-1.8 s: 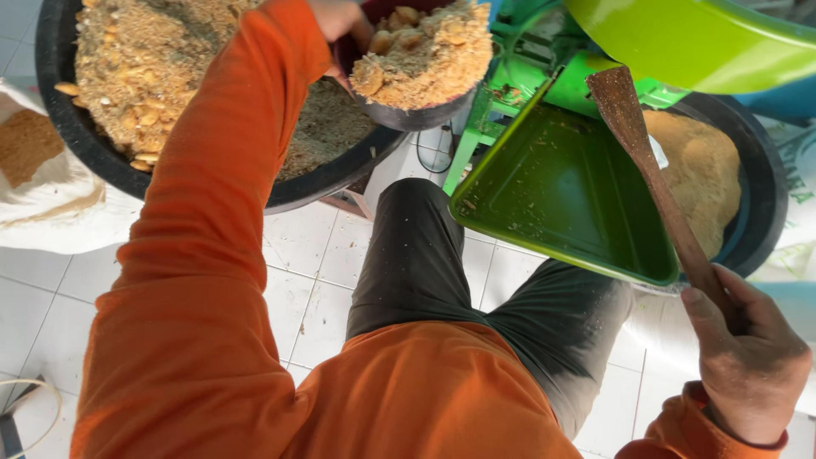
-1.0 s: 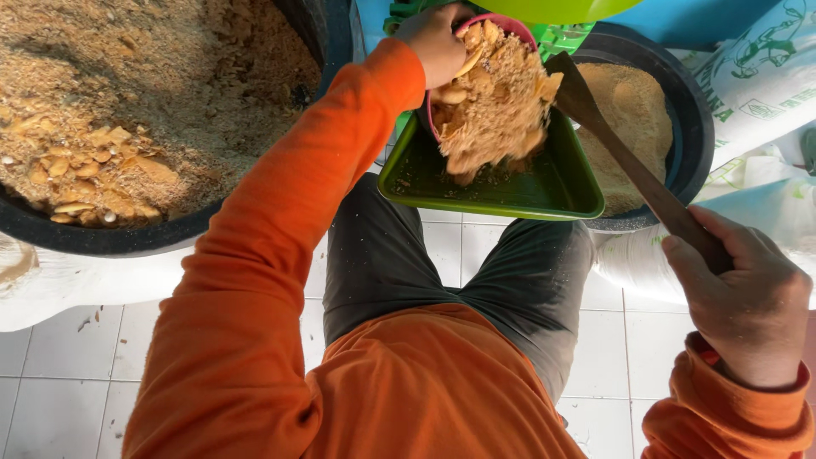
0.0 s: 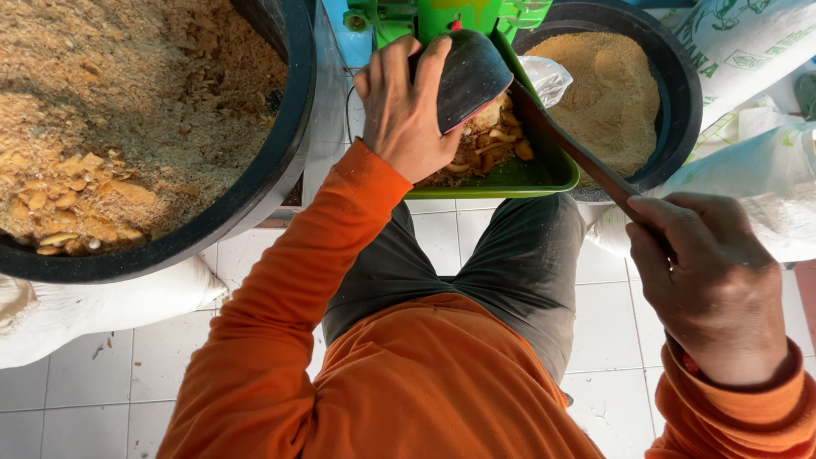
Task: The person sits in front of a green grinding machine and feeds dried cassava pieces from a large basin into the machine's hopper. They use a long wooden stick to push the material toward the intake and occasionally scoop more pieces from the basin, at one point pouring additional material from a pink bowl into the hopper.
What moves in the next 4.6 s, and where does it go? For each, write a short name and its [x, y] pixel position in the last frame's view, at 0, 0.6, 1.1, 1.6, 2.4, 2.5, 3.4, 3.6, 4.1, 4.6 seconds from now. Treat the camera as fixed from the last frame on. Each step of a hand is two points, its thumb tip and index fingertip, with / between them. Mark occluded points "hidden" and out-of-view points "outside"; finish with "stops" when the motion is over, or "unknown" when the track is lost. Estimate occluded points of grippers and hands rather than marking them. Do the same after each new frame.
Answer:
pink and black bowl: [467, 79] [450, 83] [438, 71] [338, 60] [243, 78] stops
long wooden spatula: [589, 163] [598, 145] [552, 130] [589, 111] [518, 92] [520, 96] [544, 88] [567, 104] [499, 95] [478, 100]
left hand: [452, 123]/[440, 39] [442, 128]/[421, 56] [437, 115]/[391, 52] [323, 108]/[255, 53] [197, 89]/[114, 110] [286, 70]/[260, 38] [466, 161]/[476, 121] [448, 172]/[459, 142] [444, 162]/[439, 129] [445, 162]/[430, 128]
right hand: [630, 226]/[641, 203] [643, 196]/[678, 189] [584, 192]/[608, 189] [637, 149]/[695, 139] [544, 124]/[591, 125] [546, 120]/[591, 122] [613, 115]/[653, 121] [642, 120]/[681, 126] [528, 142]/[566, 141] [520, 144]/[553, 145]

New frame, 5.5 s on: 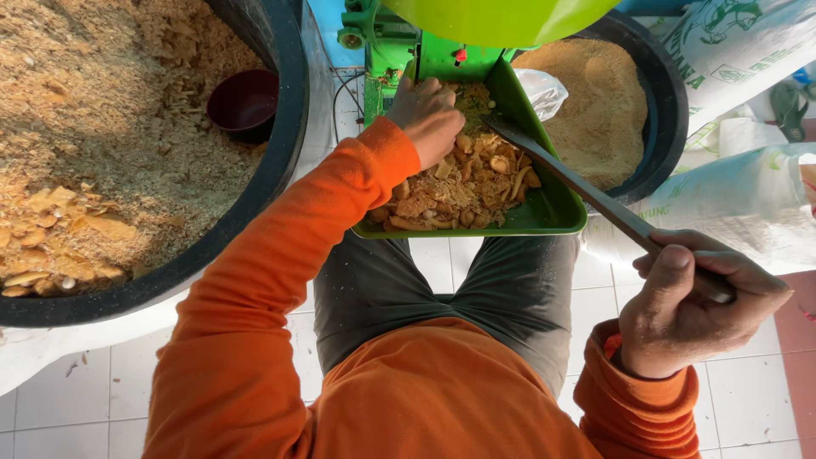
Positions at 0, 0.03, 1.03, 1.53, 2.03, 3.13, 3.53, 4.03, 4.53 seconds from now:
long wooden spatula: [587, 191] [587, 192] [525, 155] [548, 174] [523, 170] [486, 160] [489, 152] [471, 162] [476, 153]
left hand: [443, 142]/[439, 135] [441, 142]/[438, 133] [430, 154]/[430, 150] [422, 153]/[433, 137] [412, 121]/[438, 85] [432, 187]/[416, 161] [434, 192]/[411, 170] [433, 188]/[413, 171] [434, 184]/[412, 175]
right hand: [675, 258]/[704, 271] [674, 257]/[703, 270] [574, 205]/[599, 216] [597, 221]/[624, 231] [566, 217]/[596, 225] [502, 210]/[525, 213] [498, 203]/[520, 201] [492, 206]/[513, 207] [485, 207]/[506, 205]

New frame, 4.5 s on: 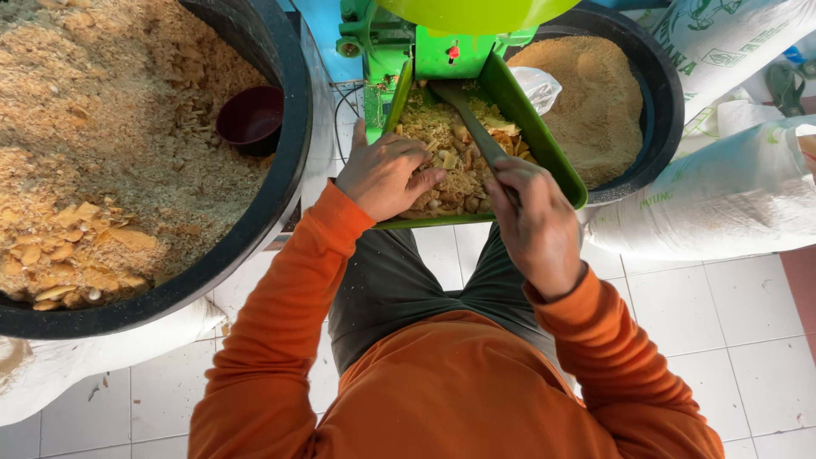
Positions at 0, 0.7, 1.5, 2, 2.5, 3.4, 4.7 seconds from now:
long wooden spatula: [481, 135] [620, 167] [539, 142] [526, 148] [521, 154] [502, 133] [519, 144]
left hand: [443, 172]/[420, 167] [470, 156]/[456, 153] [454, 187]/[439, 152] [446, 182]/[430, 156] [437, 181]/[428, 157] stops
right hand: [493, 186]/[512, 181] [701, 201]/[726, 210] [567, 192]/[592, 191] [544, 188]/[566, 189] [545, 203]/[564, 207] [528, 183]/[537, 176] [546, 200]/[556, 193]

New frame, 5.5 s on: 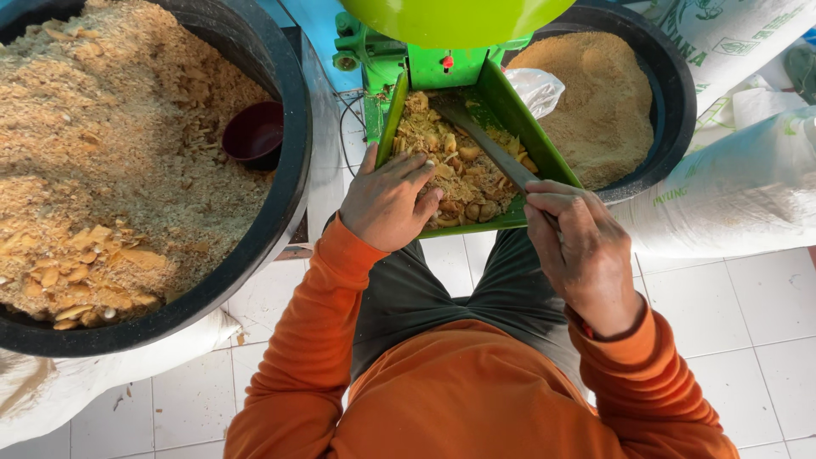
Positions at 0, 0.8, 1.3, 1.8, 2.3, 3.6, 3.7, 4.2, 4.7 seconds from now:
long wooden spatula: [500, 156] [576, 171] [615, 194] [614, 200] [531, 169] [501, 165] [493, 161] [489, 166] [478, 156]
left hand: [435, 191]/[430, 168] [454, 207]/[450, 189] [443, 157]/[442, 157] [423, 164]/[428, 153] [384, 201]/[418, 192] [438, 195]/[414, 163] [437, 197]/[415, 164] [434, 195]/[414, 165] [431, 194]/[413, 167]
right hand: [527, 206]/[536, 201] [629, 205]/[647, 191] [693, 256]/[717, 235] [681, 242]/[701, 220] [562, 215]/[575, 205] [531, 207]/[544, 208] [529, 205]/[543, 207] [522, 206]/[533, 202] [507, 202]/[517, 198]

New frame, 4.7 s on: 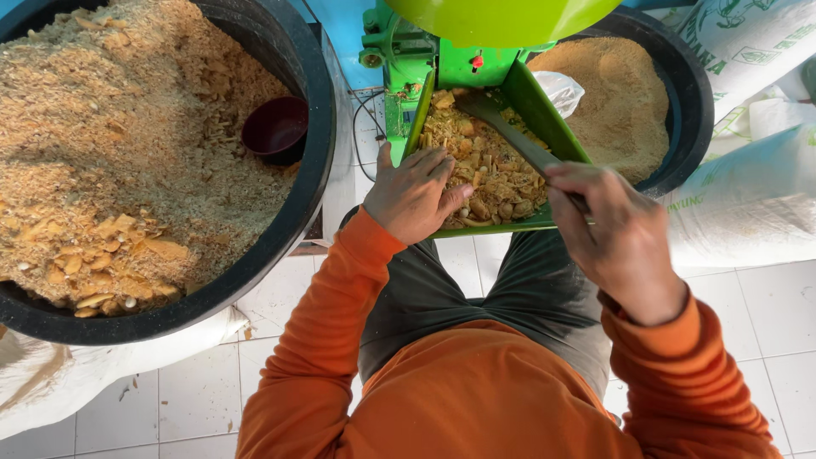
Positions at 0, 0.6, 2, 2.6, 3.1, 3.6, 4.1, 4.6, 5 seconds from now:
long wooden spatula: [529, 150] [521, 156] [524, 162] [527, 150] [535, 147] [555, 153] [530, 144] [578, 156] [615, 178]
left hand: [465, 190]/[446, 162] [462, 191]/[446, 165] [458, 190]/[445, 164] [456, 190]/[446, 165] [456, 191]/[446, 167] [458, 150]/[438, 150] [463, 172]/[449, 154] [462, 184]/[452, 164] [460, 191]/[455, 169]
right hand: [557, 197]/[569, 193] [565, 203]/[580, 198] [540, 196]/[557, 195] [543, 188]/[558, 179] [553, 195]/[560, 182] [579, 207]/[591, 199] [551, 192]/[565, 186] [636, 201]/[652, 193] [699, 242]/[720, 231]

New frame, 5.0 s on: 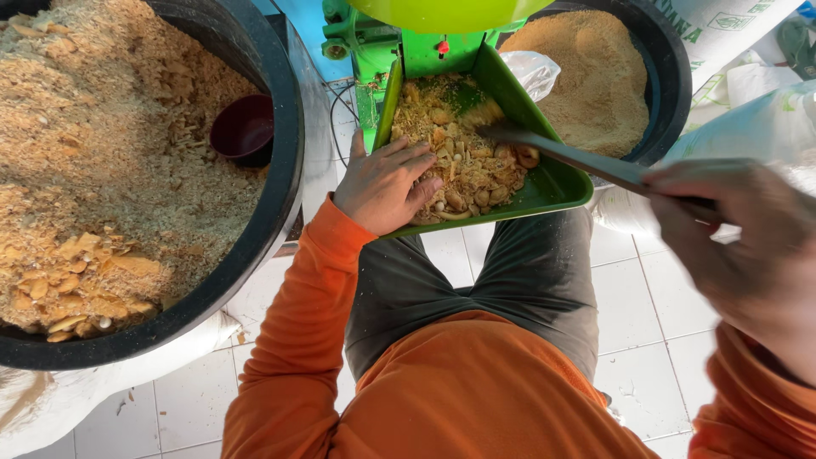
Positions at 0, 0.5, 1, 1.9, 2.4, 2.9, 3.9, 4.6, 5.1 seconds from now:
long wooden spatula: [587, 161] [504, 133] [478, 144] [502, 133] [497, 138] [490, 151] [529, 160] [514, 143] [514, 125]
right hand: [671, 221]/[692, 209] [531, 185]/[543, 180] [515, 190]/[527, 184] [529, 182]/[530, 171] [523, 180]/[528, 170] [523, 172]/[534, 169] [567, 192]/[582, 190] [546, 184]/[561, 183] [562, 174]/[574, 169]

